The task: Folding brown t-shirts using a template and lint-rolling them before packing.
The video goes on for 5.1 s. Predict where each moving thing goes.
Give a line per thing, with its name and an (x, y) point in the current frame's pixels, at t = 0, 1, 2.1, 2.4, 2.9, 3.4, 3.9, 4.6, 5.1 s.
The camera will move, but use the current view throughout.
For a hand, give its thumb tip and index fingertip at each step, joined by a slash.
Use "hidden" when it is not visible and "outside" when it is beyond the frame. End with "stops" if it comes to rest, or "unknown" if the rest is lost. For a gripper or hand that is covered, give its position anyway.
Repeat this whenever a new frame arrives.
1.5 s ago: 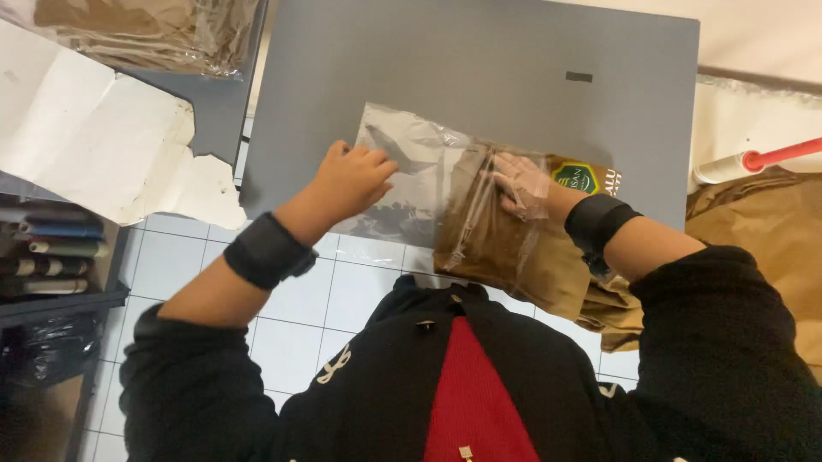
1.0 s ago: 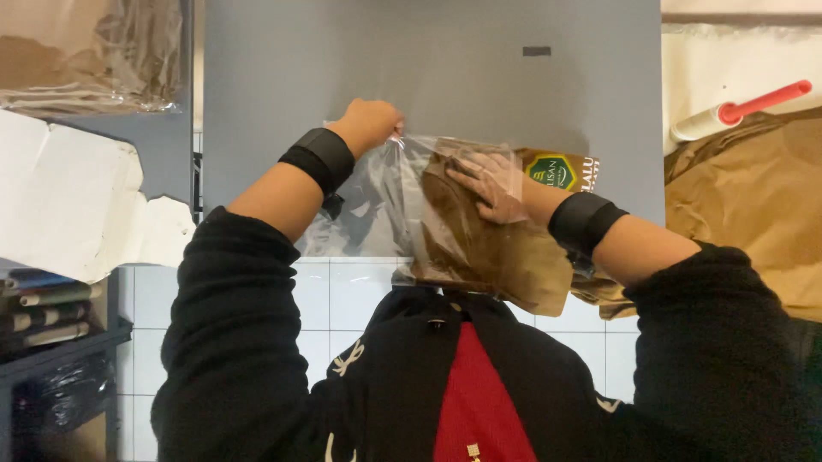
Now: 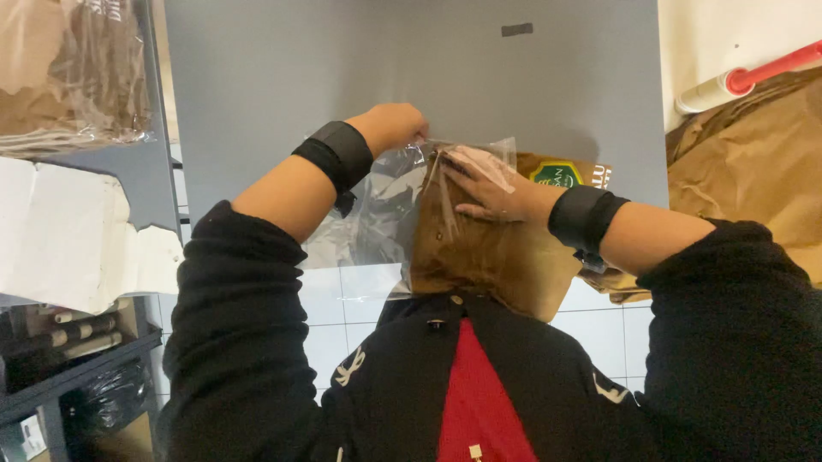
folded brown t-shirt: (496, 231) (488, 236) (473, 243) (486, 220) (495, 194) (503, 162) (487, 139) (481, 137) (486, 147)
clear plastic bag: (405, 218) (389, 224) (381, 221) (395, 211) (420, 153) (415, 115) (401, 108) (387, 119) (394, 119)
left hand: (414, 143)/(418, 139) (444, 141)/(443, 139) (448, 156)/(453, 153) (440, 154)/(437, 138) (472, 97)/(478, 90) (440, 197)/(448, 182) (407, 186)/(417, 174) (390, 187)/(399, 170) (392, 192)/(404, 183)
right hand: (458, 209)/(444, 164) (460, 233)/(476, 189) (433, 226)/(410, 181) (472, 208)/(449, 168) (564, 200)/(586, 157) (531, 195)/(549, 153) (475, 226)/(450, 171) (468, 242)/(440, 208) (495, 228)/(479, 192)

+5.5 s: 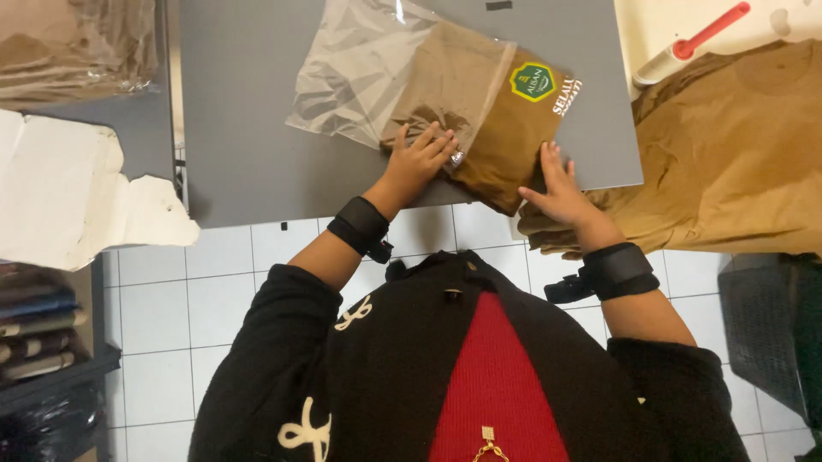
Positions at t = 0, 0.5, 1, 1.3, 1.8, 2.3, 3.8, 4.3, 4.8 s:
folded brown t-shirt: (482, 113) (493, 106) (518, 73) (526, 18) outside outside (373, 32) (387, 12) (418, 103)
clear plastic bag: (401, 80) (416, 64) (388, 49) (356, 40) (408, 47) (376, 27) (349, 55) (386, 7) (418, 103)
left hand: (437, 158)/(453, 141) (456, 151)/(471, 139) (497, 17)/(507, 3) outside outside outside outside outside (422, 206)/(428, 186)
right hand: (522, 188)/(554, 143) (549, 198)/(544, 156) (528, 180)/(525, 160) (476, 152)/(489, 86) outside outside (483, 62)/(468, 42) outside (527, 101)/(525, 94)

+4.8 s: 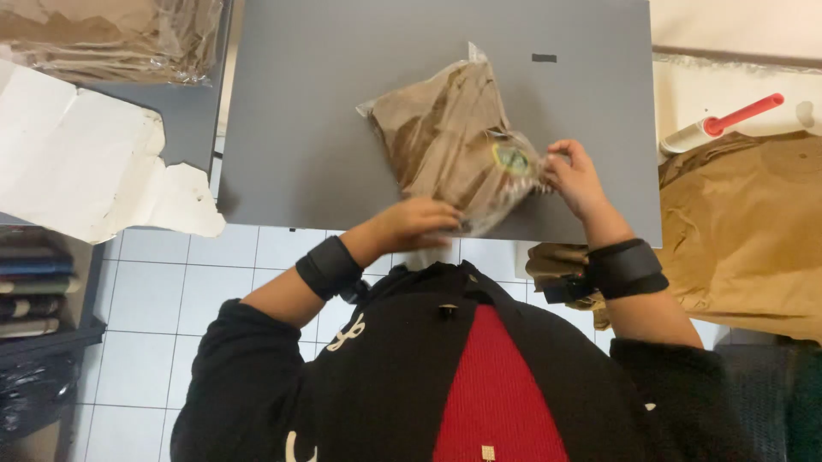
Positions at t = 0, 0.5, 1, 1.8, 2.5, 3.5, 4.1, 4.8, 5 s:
folded brown t-shirt: (452, 144) (448, 163) (456, 175) (471, 165) (478, 181) (457, 169) (463, 169) (454, 183) (446, 184)
clear plastic bag: (452, 144) (451, 166) (464, 177) (471, 165) (478, 181) (457, 169) (461, 169) (454, 183) (444, 184)
left hand: (445, 243)/(454, 226) (435, 257)/(442, 227) (375, 199)/(364, 197) (387, 197)/(381, 186) (366, 147)/(359, 135) (374, 101)/(381, 94) (370, 98)/(367, 74) (459, 118)/(462, 116) (482, 118)/(484, 117)
right hand: (551, 157)/(550, 149) (555, 182)/(556, 163) (539, 223)/(532, 214) (533, 214)/(532, 205) (557, 206)/(553, 193) (539, 142)/(534, 131) (539, 154)/(537, 131) (511, 162)/(505, 140) (505, 177)/(491, 153)

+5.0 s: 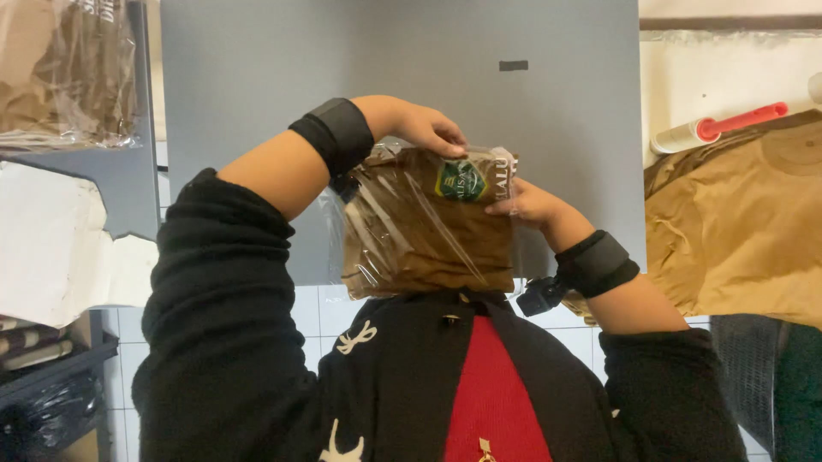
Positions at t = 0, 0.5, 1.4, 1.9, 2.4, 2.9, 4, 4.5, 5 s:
folded brown t-shirt: (428, 221) (417, 215) (425, 207) (424, 193) (420, 204) (415, 215) (438, 174) (405, 158) (409, 116)
clear plastic bag: (425, 221) (426, 214) (429, 207) (432, 193) (428, 205) (419, 215) (438, 174) (409, 149) (412, 110)
left hand: (459, 154)/(464, 145) (470, 137)/(482, 101) (353, 178)/(352, 161) (371, 139)/(367, 120) (373, 160)/(393, 117) (449, 163)/(481, 162) unknown
right hand: (489, 211)/(474, 182) (482, 168)/(480, 147) (492, 182)/(495, 162) (501, 241)/(498, 202) (499, 267)/(474, 243) (490, 294)/(463, 274) (538, 225)/(546, 215) (573, 167)/(561, 165) (691, 94)/(646, 98)

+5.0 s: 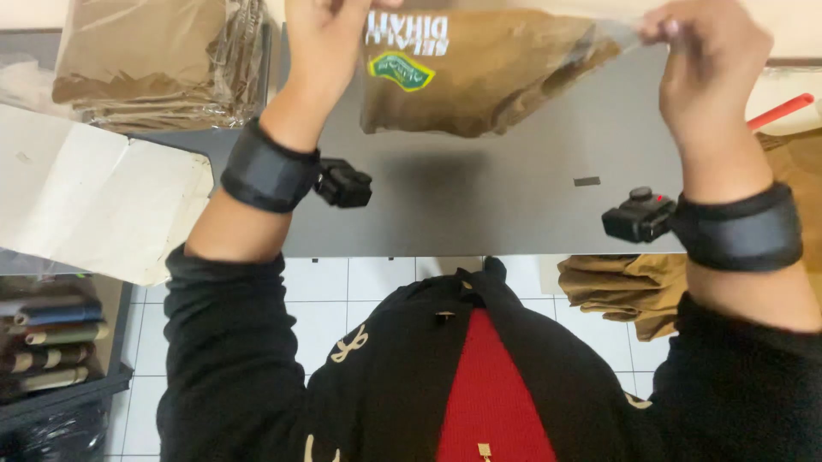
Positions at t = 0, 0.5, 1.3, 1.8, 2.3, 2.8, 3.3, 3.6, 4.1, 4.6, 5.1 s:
folded brown t-shirt: (473, 67) (443, 176) (455, 192) (453, 199) (461, 186) (454, 170) (448, 176) (453, 170) (451, 173) (447, 172) (437, 172)
clear plastic bag: (475, 62) (443, 181) (454, 198) (453, 202) (461, 190) (454, 175) (449, 181) (453, 172) (451, 175) (447, 172) (437, 172)
left hand: outside (384, 295)/(386, 278) (378, 228)/(377, 198) (391, 255)/(388, 213) (374, 233)/(382, 209) (376, 226)/(395, 208) (391, 260)/(393, 254) (392, 242)/(391, 240) (380, 231)/(377, 232) (379, 227)/(378, 221) (378, 230)/(382, 223)
right hand: (692, 32)/(658, 35) (552, 276)/(542, 273) (536, 217)/(542, 215) (513, 155)/(526, 156) (522, 183)/(525, 143) (511, 265)/(504, 241) (528, 255)/(528, 253) (540, 233)/(540, 240) (546, 208)/(544, 214) (523, 247)/(528, 248) (513, 235)/(515, 223)

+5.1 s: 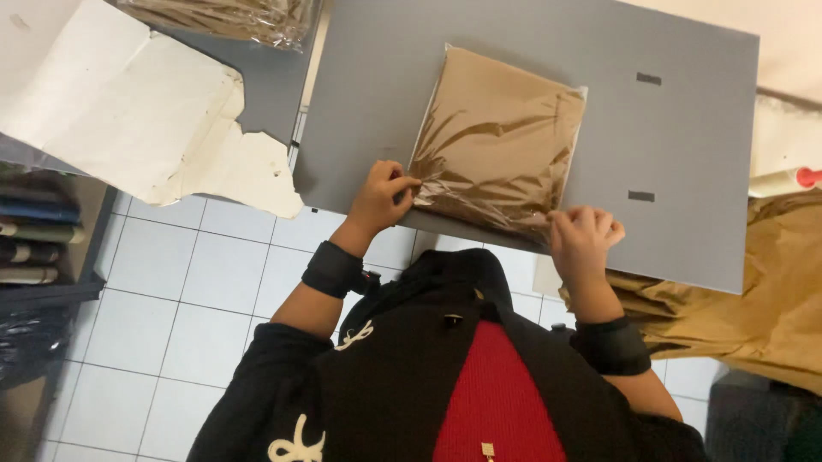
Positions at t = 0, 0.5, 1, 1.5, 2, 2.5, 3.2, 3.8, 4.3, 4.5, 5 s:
folded brown t-shirt: (498, 141) (497, 145) (468, 126) (496, 55) (462, 22) outside outside outside hidden hidden hidden
clear plastic bag: (498, 141) (497, 145) (468, 126) (496, 55) (462, 22) outside outside outside hidden hidden hidden
left hand: (409, 191)/(417, 184) (411, 210)/(413, 185) (401, 171)/(399, 151) (388, 163)/(374, 106) (370, 117)/(360, 65) outside outside (330, 73)/(338, 33) (451, 191)/(493, 169) (465, 191)/(504, 175) (456, 212)/(494, 209)
right hand: (548, 228)/(555, 216) (456, 229)/(465, 202) (469, 182)/(471, 170) (574, 106)/(581, 85) (554, 20)/outside outside outside (516, 166)/(522, 152) (553, 392)/(566, 385) (559, 395)/(572, 390) (624, 349)/(630, 340)

